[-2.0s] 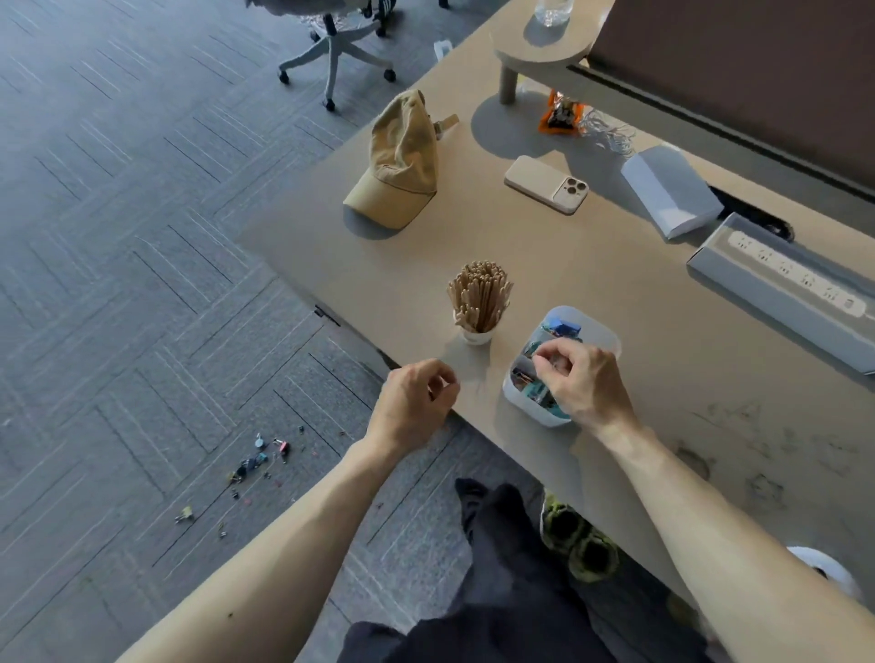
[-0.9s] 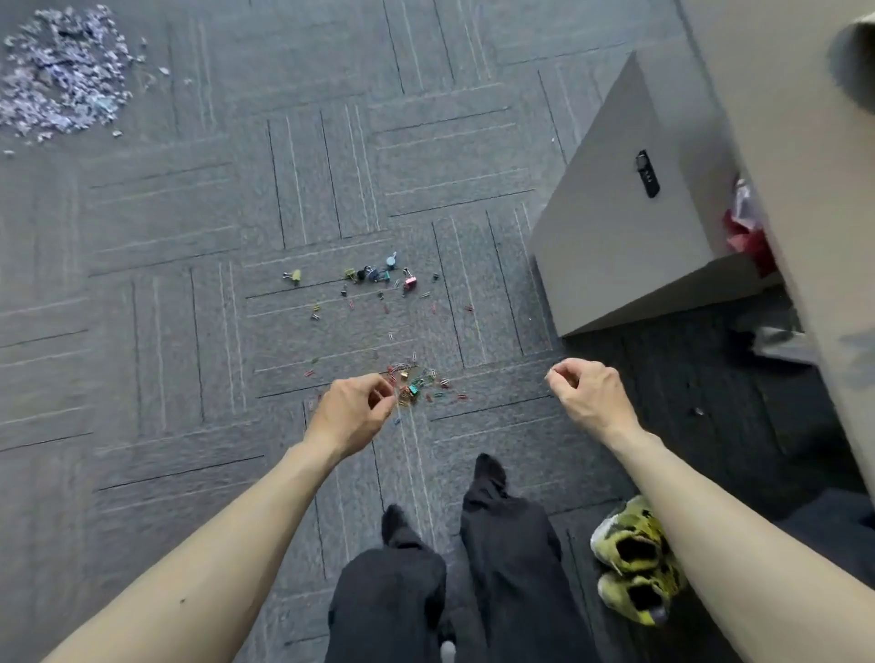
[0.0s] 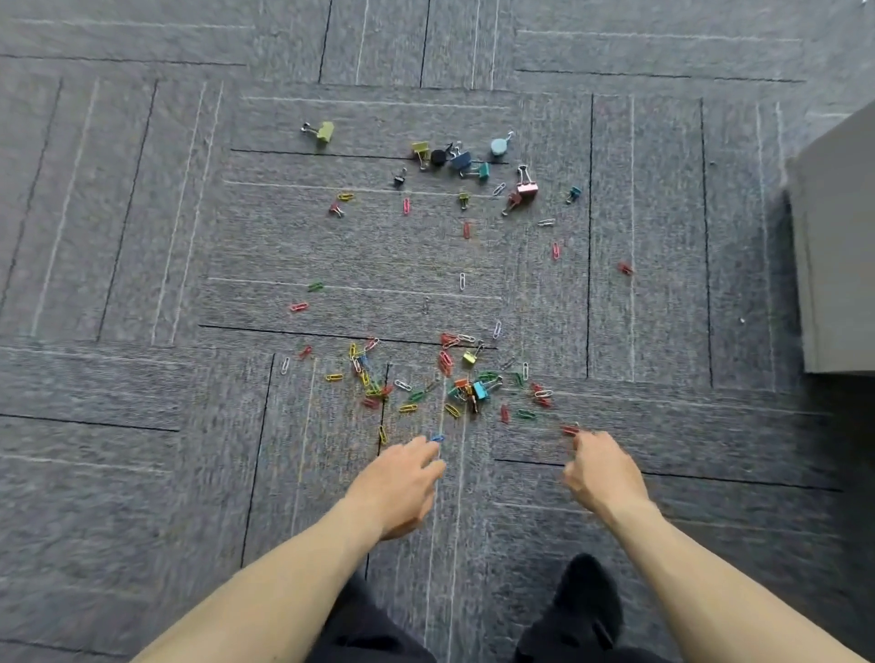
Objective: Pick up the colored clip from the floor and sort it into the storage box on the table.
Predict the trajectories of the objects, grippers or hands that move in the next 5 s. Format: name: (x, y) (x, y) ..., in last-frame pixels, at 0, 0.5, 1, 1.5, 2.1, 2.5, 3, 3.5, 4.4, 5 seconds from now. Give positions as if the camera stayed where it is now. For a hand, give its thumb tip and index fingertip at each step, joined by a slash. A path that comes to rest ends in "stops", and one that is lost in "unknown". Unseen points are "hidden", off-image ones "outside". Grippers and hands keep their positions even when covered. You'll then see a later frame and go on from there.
left hand: (435, 486)/(442, 456) (441, 458)/(459, 420) (404, 435)/(419, 368) (453, 395)/(463, 357) (325, 350)/(282, 318) (372, 348)/(351, 307) (406, 350)/(399, 310) (357, 371)/(322, 338) (420, 349)/(402, 307) (452, 370)/(450, 336)
right hand: (576, 459)/(574, 456) (540, 409)/(541, 410) (533, 408)/(533, 379) (508, 364)/(506, 359) (490, 373)/(492, 363) (489, 400)/(495, 358) (469, 395)/(474, 343) (426, 330)/(425, 287) (468, 355)/(454, 332) (507, 390)/(502, 386)

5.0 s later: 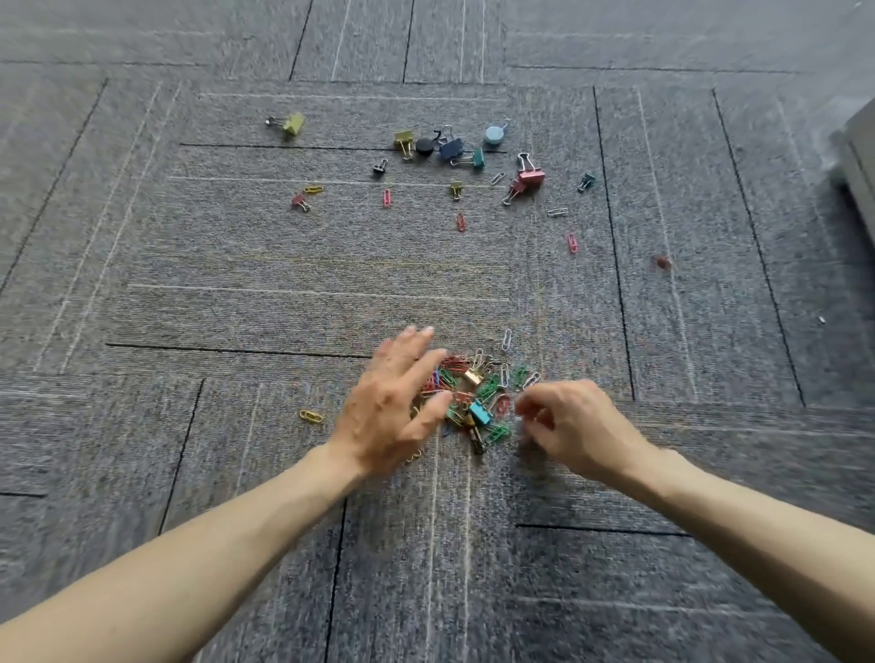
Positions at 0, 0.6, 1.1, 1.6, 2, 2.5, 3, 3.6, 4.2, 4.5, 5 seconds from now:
bunch of colored paper clips with a teal binder clip: (470, 402) (470, 403) (500, 401) (515, 355) (452, 326) (382, 333) (353, 337) (349, 337) (282, 198) hidden hidden
bunch of colored paper clips: hidden hidden hidden hidden (501, 350) (456, 346) (443, 343) (442, 326) (506, 186) hidden hidden
left hand: (448, 387)/(444, 345) (474, 445)/(431, 363) (531, 437)/(516, 340) (532, 345)/(511, 338) (469, 284)/(469, 313) (382, 289)/(374, 305) (352, 292)/(346, 307) (348, 294)/(342, 307) (288, 128)/(273, 141) unknown
right hand: (526, 418)/(517, 413) (507, 404)/(501, 403) (569, 346)/(549, 328) (592, 325)/(581, 316) (565, 354)/(570, 335) (462, 367)/(480, 316) (419, 367)/(445, 313) (427, 304)/(448, 314) (456, 127)/(485, 114) unknown

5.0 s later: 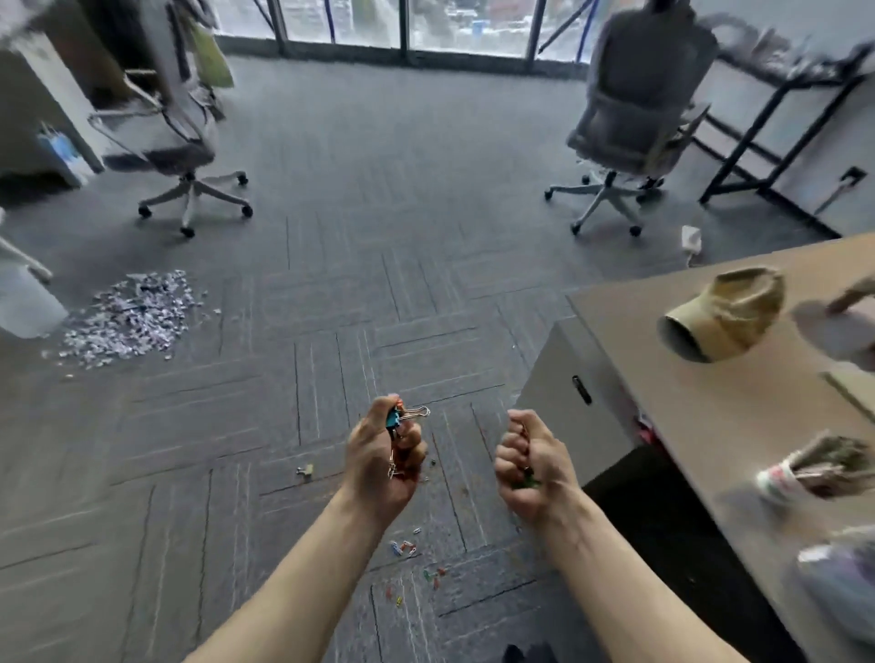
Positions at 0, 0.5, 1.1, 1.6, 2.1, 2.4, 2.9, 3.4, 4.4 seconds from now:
bunch of colored paper clips with a teal binder clip: (398, 437) (743, 449) outside outside outside (874, 575) (868, 563) stops
bunch of colored paper clips: (526, 472) outside outside outside outside outside outside stops
left hand: (401, 397)/(393, 416) (800, 414)/(800, 426) outside outside outside outside outside outside (776, 513)/(778, 516)
right hand: (506, 415)/(531, 435) outside outside outside outside outside outside outside outside

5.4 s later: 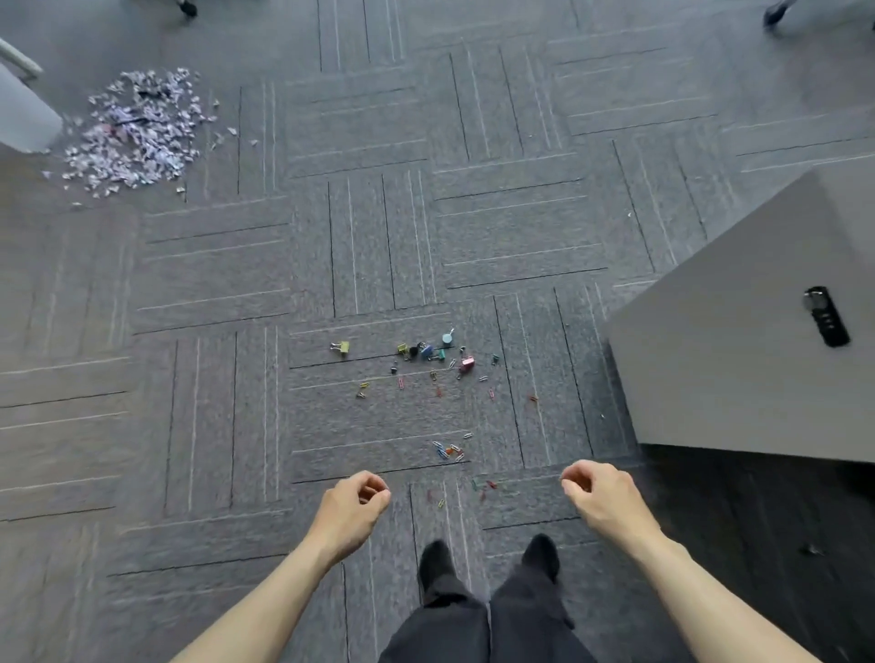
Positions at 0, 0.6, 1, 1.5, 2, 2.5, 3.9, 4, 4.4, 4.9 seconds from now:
bunch of colored binder clips: (428, 353) (428, 353) (428, 353) (428, 347) (442, 361) (441, 359) (453, 401) (451, 402) (461, 412) (477, 429)
left hand: (388, 495)/(388, 500) (407, 404)/(400, 400) (368, 369)/(352, 363) (399, 359)/(392, 343) (366, 385)/(355, 366) (427, 369)/(418, 348) (428, 389)/(428, 368) (424, 398)/(423, 376) (454, 400)/(446, 375) (471, 436)/(473, 409)
right hand: (565, 484)/(558, 488) (466, 410)/(463, 395) (431, 410)/(437, 399) (430, 408)/(435, 399) (430, 409)/(437, 401) (430, 407)/(435, 400) (472, 366)/(471, 348) (467, 381)/(463, 366) (504, 408)/(495, 390) (481, 408)/(479, 389)

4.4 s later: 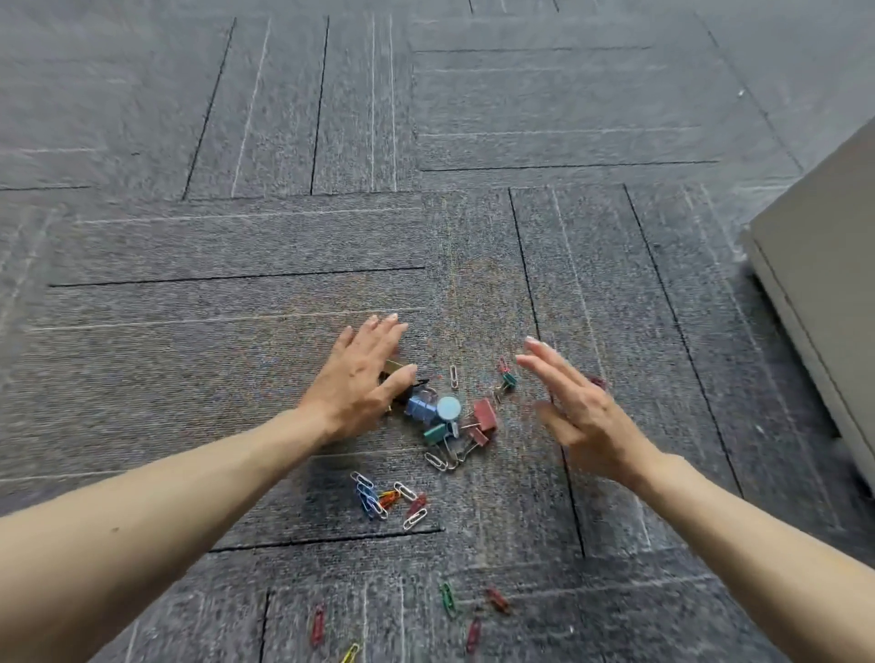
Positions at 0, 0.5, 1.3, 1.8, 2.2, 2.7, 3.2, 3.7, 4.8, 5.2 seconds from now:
bunch of colored binder clips: (432, 409) (468, 452) (451, 506) (442, 506) (438, 507) (443, 502) (469, 504) (481, 463) (297, 426) (304, 421)
small bunch of mixed clips: hidden hidden hidden hidden hidden hidden hidden (404, 532) (382, 472) (370, 449)
left hand: (415, 367)/(405, 321) (453, 464)/(462, 397) (415, 603)/(411, 481) (318, 640)/(343, 525) (406, 557)/(376, 440) (429, 606)/(436, 444) (494, 558)/(495, 464) (490, 474)/(492, 433) (297, 387)/(292, 399) (305, 380)/(301, 390)
right hand: (539, 399)/(519, 352) (482, 397)/(477, 357) (561, 657)/(568, 615) (508, 597)/(531, 566) (460, 627)/(513, 604) (491, 556)/(504, 517) (525, 489)/(514, 490) (548, 459)/(542, 459) (349, 489)/(364, 437) (355, 433)/(378, 439)

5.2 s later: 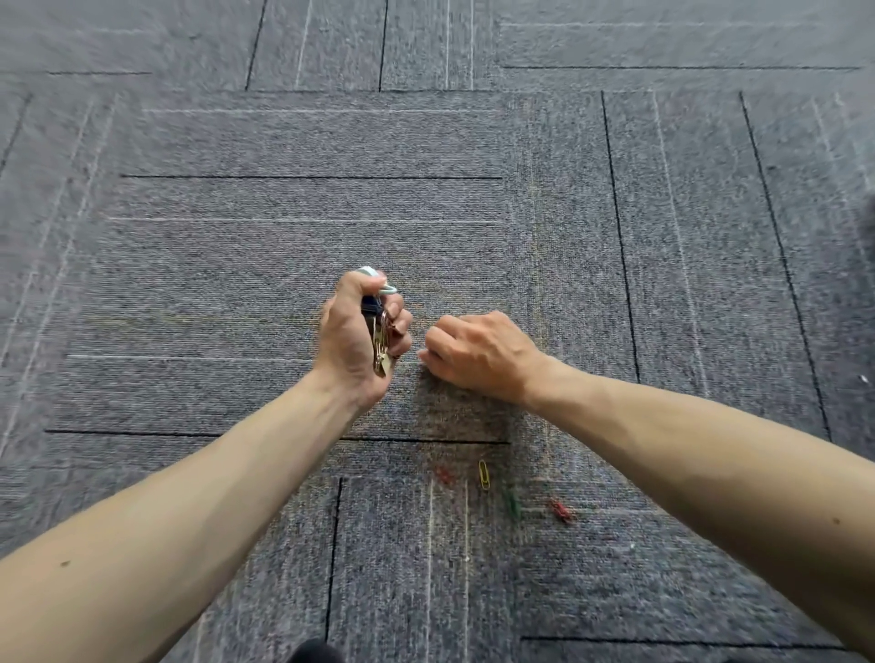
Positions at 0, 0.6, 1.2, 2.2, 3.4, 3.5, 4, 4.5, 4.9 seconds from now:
small bunch of mixed clips: (437, 358) (532, 298) hidden hidden hidden hidden hidden hidden hidden
left hand: (382, 278)/(379, 287) (396, 265)/(390, 275) unknown
right hand: (424, 341)/(446, 349) (519, 268)/(531, 278) unknown

